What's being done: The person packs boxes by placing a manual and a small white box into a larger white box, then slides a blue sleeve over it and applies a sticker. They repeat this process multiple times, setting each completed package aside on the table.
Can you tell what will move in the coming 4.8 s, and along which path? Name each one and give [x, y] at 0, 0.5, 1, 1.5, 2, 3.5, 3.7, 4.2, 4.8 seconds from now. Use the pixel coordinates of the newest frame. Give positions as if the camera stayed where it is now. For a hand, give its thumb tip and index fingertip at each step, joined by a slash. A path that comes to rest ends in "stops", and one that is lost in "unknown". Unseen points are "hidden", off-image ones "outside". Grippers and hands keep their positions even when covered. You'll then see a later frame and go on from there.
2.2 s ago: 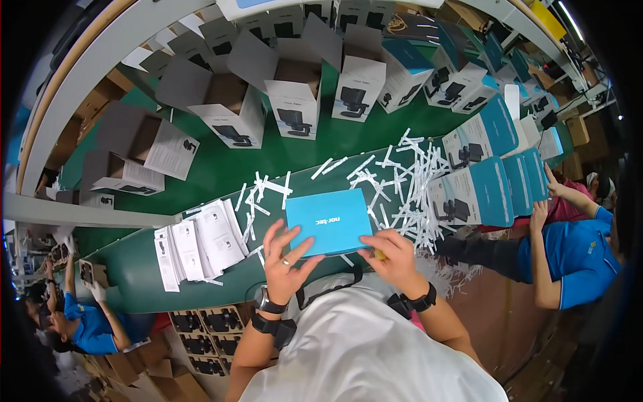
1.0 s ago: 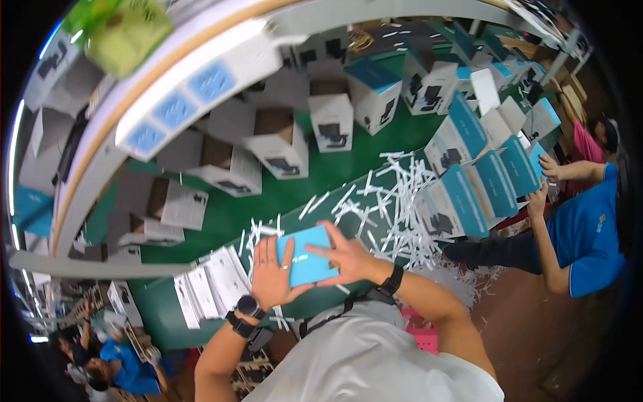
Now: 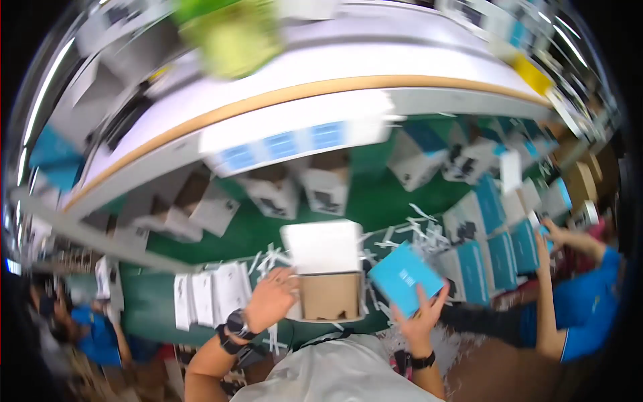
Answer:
white product box with teal lid: [406, 279] [395, 170] [407, 177] stops
white product box with teal lid: [328, 288] [366, 289] [366, 292] [347, 291] [342, 290] [334, 288] [330, 291] [322, 293] [313, 299]
small yellow hand tool: hidden hidden hidden [396, 305] hidden [312, 293] [398, 262] [403, 255] [322, 306]
left hand: [294, 301]/[297, 298] [231, 290]/[223, 283] [223, 297]/[211, 295] [318, 314]/[308, 295] [348, 320]/[355, 292] [344, 325]/[350, 312] [334, 318]/[349, 299] [326, 319]/[342, 300] [319, 327]/[315, 312]
right hand: [397, 305]/[420, 282] [393, 163]/[413, 149] [381, 318]/[382, 297] [380, 317]/[385, 290] [377, 286]/[380, 282] [303, 297]/[310, 289] [378, 272]/[383, 258] [382, 262]/[389, 253] [315, 310]/[318, 304]

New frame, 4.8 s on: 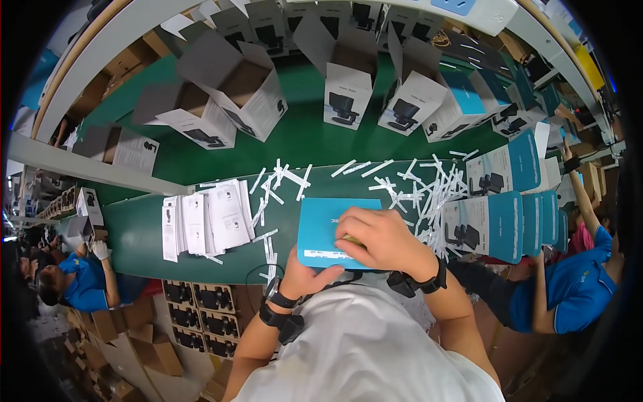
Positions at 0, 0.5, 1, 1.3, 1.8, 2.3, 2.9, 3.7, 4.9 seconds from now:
white product box with teal lid: [340, 231] [332, 230] [327, 219] [327, 221] [324, 220] [326, 218] [337, 103] [381, 92] [381, 92]
white product box with teal lid: [348, 88] [348, 88] [348, 88] [348, 88] [348, 88] [348, 88] [392, 98] [416, 180] [414, 167]
white folded paper manual: hidden hidden hidden hidden hidden hidden hidden [247, 211] [215, 193]
small yellow hand tool: [352, 240] [363, 252] [373, 261] hidden hidden hidden hidden [424, 220] hidden
left hand: [340, 266]/[337, 247] [335, 259]/[321, 233] [318, 250]/[301, 228] [312, 255]/[303, 233] [330, 252]/[331, 218] [317, 249]/[309, 192] [356, 120]/[332, 88] [291, 189]/[286, 183] [234, 204]/[219, 194]
right hand: [341, 245]/[347, 238] [433, 237]/[424, 233] [356, 253]/[356, 238] [355, 252]/[358, 235] [352, 254]/[349, 234] [340, 252]/[337, 212] [406, 89]/[413, 75] [405, 217]/[407, 210] [572, 336]/[578, 329]

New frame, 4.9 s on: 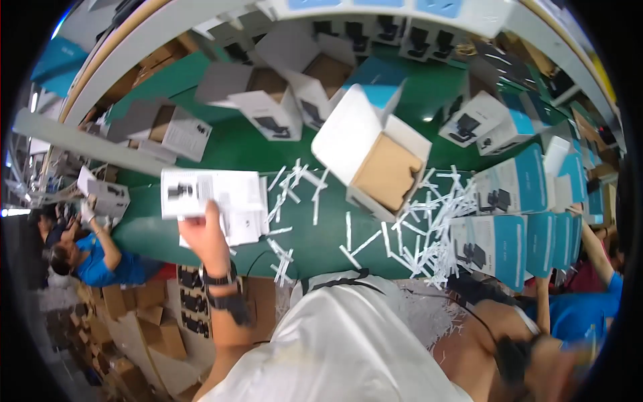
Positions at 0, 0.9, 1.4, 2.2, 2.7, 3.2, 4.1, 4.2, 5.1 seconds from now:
white product box with teal lid: [387, 171] [362, 201] [357, 201] [350, 207] [344, 211] [342, 214] [337, 214] [338, 215] [320, 222]
small yellow hand tool: hidden hidden hidden hidden hidden [398, 218] hidden hidden [327, 239]
left hand: [208, 203]/[198, 194] [330, 214]/[308, 188] [369, 241]/[380, 207] [332, 226]/[323, 201] [355, 261]/[353, 216] [352, 249]/[360, 220] [349, 250]/[351, 227] [350, 249]/[353, 225] [320, 260]/[323, 239]
right hand: [547, 386]/[558, 378] [387, 229]/[392, 222] [402, 233]/[395, 218] [372, 221]/[391, 203] [359, 262]/[364, 227] [387, 213]/[395, 210] [353, 185]/[355, 185] [387, 171]/[384, 175] [312, 246]/[325, 236]

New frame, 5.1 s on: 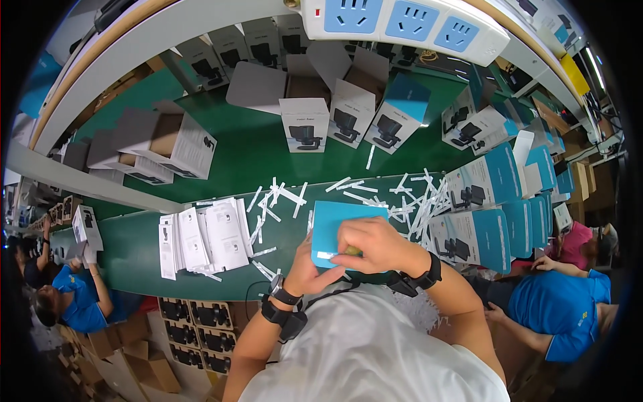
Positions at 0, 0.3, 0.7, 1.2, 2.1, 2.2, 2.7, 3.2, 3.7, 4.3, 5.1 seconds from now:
white product box with teal lid: [348, 233] [347, 230] [339, 226] [333, 228] [331, 228] [334, 228] [337, 228] [333, 228] [329, 227] [317, 229] [309, 235]
small yellow hand tool: [352, 249] [368, 255] [384, 261] [383, 259] [380, 256] [384, 255] [386, 253] [383, 251] [386, 229] [366, 263] hidden
left hand: [341, 270]/[343, 249] [333, 257]/[311, 227] [321, 257]/[319, 235] [314, 266]/[317, 236] [319, 267]/[295, 193] [324, 261]/[292, 196] [325, 259]/[292, 196] [322, 257]/[288, 195] [314, 259]/[290, 199] [305, 259]/[308, 242] [286, 266]/[289, 247]
right hand: [337, 258]/[350, 246] [410, 240]/[417, 233] [368, 256]/[373, 238] [360, 259]/[360, 246] [358, 259]/[370, 246] [361, 255]/[374, 239] [362, 257]/[364, 246] [358, 251]/[363, 247] [366, 229]/[369, 211] [346, 261]/[351, 242] [338, 272]/[338, 257]

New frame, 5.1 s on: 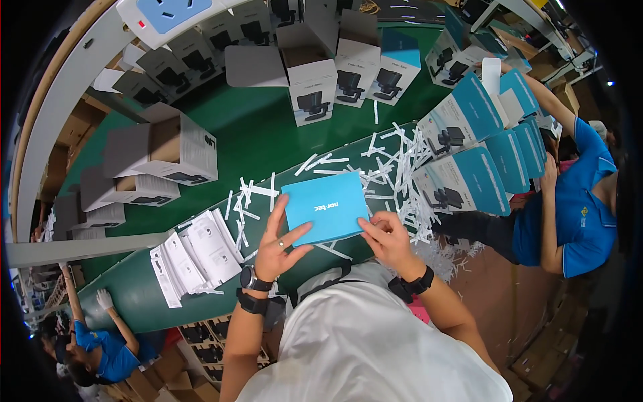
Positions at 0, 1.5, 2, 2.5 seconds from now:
white product box with teal lid: [325, 208] [311, 219] [261, 142] [284, 94]
white product box with teal lid: [356, 66] [356, 66] [362, 88] [365, 183]
small yellow hand tool: hidden [361, 163] [404, 99] [395, 202]
left hand: [311, 247]/[311, 225] [311, 249]/[308, 193] [250, 118]/[228, 104] [264, 159]/[254, 147]
right hand: [362, 237]/[360, 221] [347, 156]/[347, 134] [383, 96]/[388, 94] [373, 199]/[379, 194]

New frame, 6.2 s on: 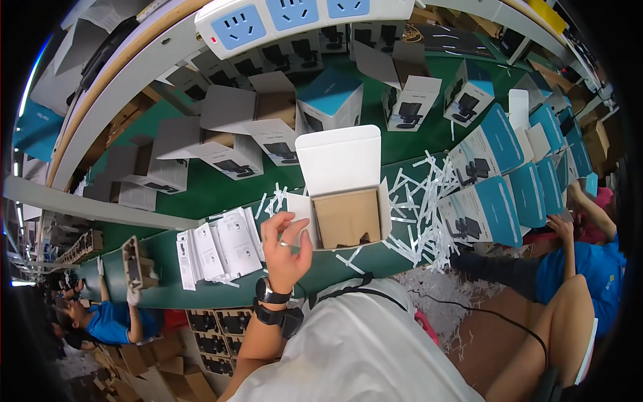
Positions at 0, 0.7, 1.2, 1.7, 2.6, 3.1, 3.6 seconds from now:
small yellow hand tool: hidden hidden [434, 229] [406, 241] [385, 212] [336, 207] [335, 209]
left hand: [302, 234]/[306, 221] [304, 234]/[309, 223] [324, 237]/[307, 219] [362, 252]/[355, 222] [362, 254]/[362, 221] [357, 253]/[360, 231] [361, 254]/[363, 237]

